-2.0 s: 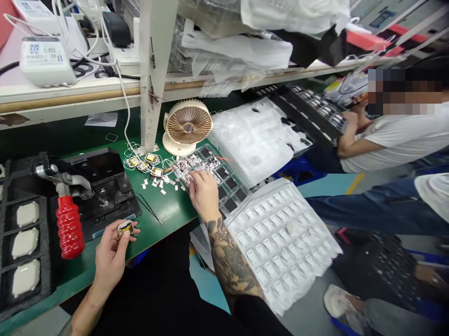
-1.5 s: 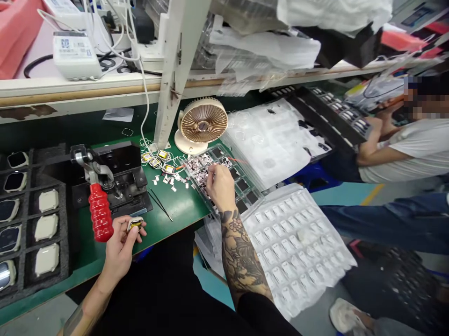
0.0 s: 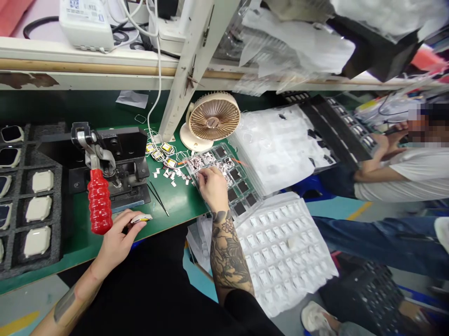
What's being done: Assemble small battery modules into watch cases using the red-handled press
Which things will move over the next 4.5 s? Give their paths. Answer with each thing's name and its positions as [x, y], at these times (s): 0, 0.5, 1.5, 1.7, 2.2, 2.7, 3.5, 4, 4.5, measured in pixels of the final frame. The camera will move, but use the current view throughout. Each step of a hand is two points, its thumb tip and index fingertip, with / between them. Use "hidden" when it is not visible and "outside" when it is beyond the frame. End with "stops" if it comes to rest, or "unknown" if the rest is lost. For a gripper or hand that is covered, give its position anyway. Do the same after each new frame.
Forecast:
red press lever: [99, 202] [99, 202] [99, 202] [99, 202] [99, 202] [99, 202] [99, 202] [99, 202] [133, 147]
cream watch case with battery: [142, 218] [133, 214] [138, 220] [139, 221] [184, 234] [170, 231] [93, 228] [92, 224] [82, 232]
cream watch back cover: hidden hidden hidden hidden [255, 242] [269, 236] [121, 215] [122, 216] [113, 220]
left hand: [144, 221]/[146, 218] [137, 215]/[141, 214] [128, 216]/[130, 212] [134, 221]/[133, 216] [162, 222]/[154, 204] [156, 228]/[145, 212] [117, 221]/[122, 207] [119, 221]/[126, 211] [123, 225]/[116, 216]
right hand: [201, 175]/[196, 174] [184, 187]/[183, 191] [134, 225]/[125, 211] [167, 228]/[168, 213] [254, 243]/[253, 238] [269, 239]/[269, 230] [130, 222]/[125, 207] [128, 215]/[126, 212] [97, 193]/[111, 140]

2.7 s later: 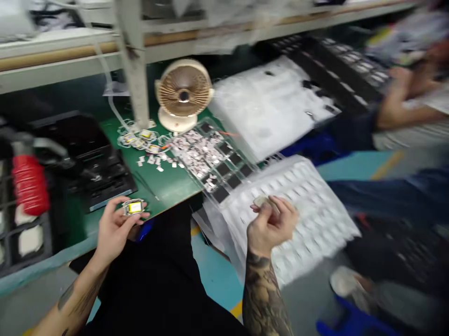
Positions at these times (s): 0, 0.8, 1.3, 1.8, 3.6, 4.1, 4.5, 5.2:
red press lever: [29, 185] [29, 185] [29, 185] outside hidden [38, 175] [39, 186] [39, 186]
black tweezers: [147, 186] [147, 186] [147, 186] [147, 186] [147, 186] [147, 186] [142, 183] [162, 183]
cream watch case with battery: [135, 207] [52, 213] [53, 211] [51, 221] outside hidden hidden hidden
cream watch case with battery: outside outside outside outside outside [6, 166] [16, 179] [42, 214]
closed cream watch case: hidden hidden hidden hidden [9, 186] [23, 162] stops
cream watch back cover: [260, 201] [103, 205] [103, 206] [99, 211] [76, 188] hidden hidden hidden
left hand: [139, 212]/[130, 200] [99, 211]/[105, 198] [103, 211]/[110, 201] [107, 215]/[103, 208] [6, 187]/[6, 177] [9, 145]/[6, 149] unknown
right hand: [262, 205]/[261, 196] [113, 210]/[104, 197] [108, 204]/[107, 202] [19, 172]/[34, 123] unknown

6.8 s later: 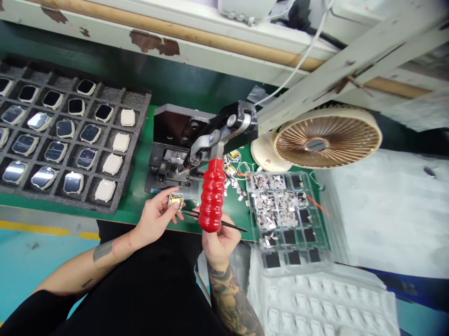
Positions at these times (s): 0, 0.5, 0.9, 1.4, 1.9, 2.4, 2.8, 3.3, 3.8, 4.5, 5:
black tweezers: [220, 222] [265, 220] [261, 155] [208, 200] [205, 196] stops
cream watch case with battery: [176, 201] [176, 201] [181, 208] [186, 211] [183, 212] [183, 211] [187, 217] [194, 217] [194, 221] [221, 235] [209, 227]
cream watch back cover: hidden hidden hidden hidden hidden hidden hidden hidden hidden [291, 307] [277, 267]
thin white square ring: hidden [214, 216] [216, 120] [216, 120] hidden hidden hidden hidden hidden hidden hidden
left hand: [182, 207]/[181, 192] [176, 200]/[178, 189] [182, 208]/[178, 193] [183, 211]/[180, 198] [181, 212]/[175, 197] [180, 211]/[177, 204] [185, 219]/[184, 210] [195, 219]/[194, 221] [197, 218]/[191, 224] [215, 237]/[213, 213] [205, 229]/[201, 207]
right hand: [201, 217]/[199, 211] [262, 216]/[254, 213] [263, 158]/[259, 146] [228, 211]/[227, 201] [269, 185]/[260, 182] [298, 192]/[289, 185] [294, 203]/[285, 198] [204, 213]/[200, 209] [193, 226]/[195, 211] [282, 306]/[283, 298] [266, 271]/[271, 261]

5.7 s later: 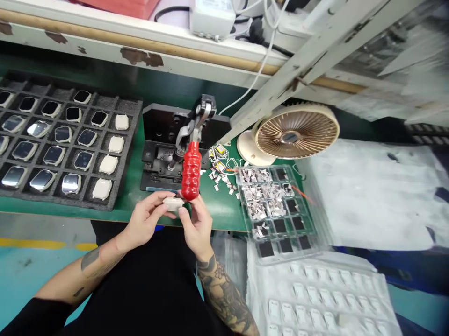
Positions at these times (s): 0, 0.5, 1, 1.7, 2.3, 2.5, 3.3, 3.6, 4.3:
red press lever: [192, 172] [204, 176] [210, 138] [224, 50] [224, 50] [224, 50] [188, 165] [189, 172] [189, 172]
black tweezers: [198, 192] [198, 192] [198, 192] [198, 192] [198, 192] [198, 192] [198, 192] [206, 198] [236, 221]
cream watch case with battery: hidden hidden [164, 171] [176, 182] [172, 198] [143, 192] [126, 107] stops
cream watch case with battery: [173, 205] [158, 195] [153, 200] [160, 185] [163, 172] [163, 172] hidden hidden hidden
cream watch case with battery: [99, 119] [99, 119] [99, 119] [99, 119] [99, 119] [99, 119] [100, 119] [100, 120] [165, 193]
cream watch back cover: hidden hidden [164, 170] [176, 181] [172, 197] [143, 190] [126, 106] stops
cream watch back cover: [173, 202] [158, 193] [152, 199] [159, 184] [163, 171] [163, 171] hidden hidden hidden
left hand: [169, 203]/[175, 196] [157, 195]/[163, 186] [160, 209]/[157, 197] [159, 194]/[163, 179] [172, 203]/[178, 191] [141, 192]/[148, 182] [121, 106]/[121, 106] [106, 125]/[91, 121] [170, 197]/[172, 187]
right hand: [180, 207]/[180, 196] [187, 196]/[195, 179] unknown

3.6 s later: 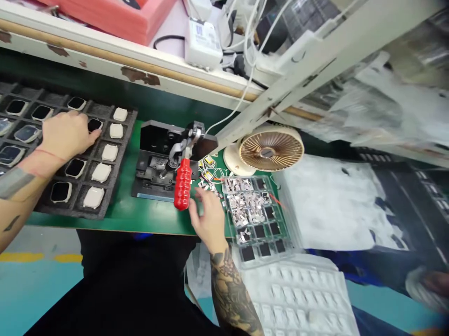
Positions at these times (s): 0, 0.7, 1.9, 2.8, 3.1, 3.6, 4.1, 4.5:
black tweezers: [192, 207] [221, 228] [199, 214] [209, 195] [217, 206] [217, 192] [229, 142] [246, 179]
cream watch case with battery: [95, 126] [158, 201] [161, 204] [161, 206] [166, 208] stops
thin white square ring: hidden hidden hidden hidden [195, 180] [195, 180] [207, 128] [207, 132]
left hand: [101, 132]/[84, 127] [162, 205]/[164, 195] [164, 205]/[165, 192] [162, 208]/[161, 200] [165, 211]/[166, 204] [166, 214]/[169, 207] stops
right hand: [194, 199]/[193, 188] [208, 215]/[204, 211] [188, 209]/[186, 207] [209, 189]/[206, 182] [217, 208]/[215, 201] [218, 190]/[213, 186] [233, 148]/[227, 143] [247, 177]/[242, 176]

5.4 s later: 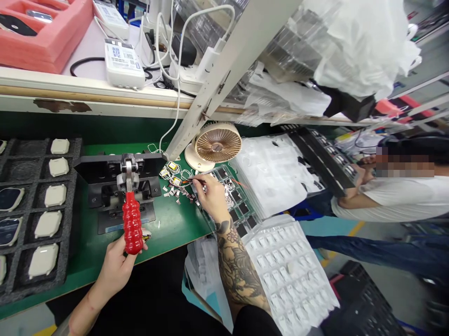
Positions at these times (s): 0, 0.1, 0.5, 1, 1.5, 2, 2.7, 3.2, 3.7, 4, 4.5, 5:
black tweezers: [196, 180] [194, 183] [186, 184] [185, 183] [186, 152] [174, 217] [170, 219] stops
cream watch case with battery: [146, 236] [146, 235] [147, 236] [149, 236] [142, 236] [140, 237] [138, 240] [139, 239] [139, 240] [149, 244] [149, 231] [150, 235]
left hand: [140, 243]/[145, 231] [140, 243]/[145, 231] [140, 243]/[144, 230] [141, 243]/[145, 231] [143, 240]/[146, 231] [140, 239]/[138, 228] [140, 243]/[140, 235] [142, 243]/[142, 235] [142, 244]/[142, 236] [150, 244]/[155, 240] [152, 234]/[156, 234] [152, 237]/[154, 237]
right hand: [195, 180]/[191, 180] [192, 183]/[188, 181] [189, 185]/[184, 181] [193, 183]/[185, 178] [188, 152]/[184, 149] [178, 228]/[174, 219] [204, 183]/[198, 184] [201, 181]/[197, 181] [216, 181]/[212, 179] [217, 190]/[216, 188] [156, 223]/[150, 224] [156, 226]/[154, 226]

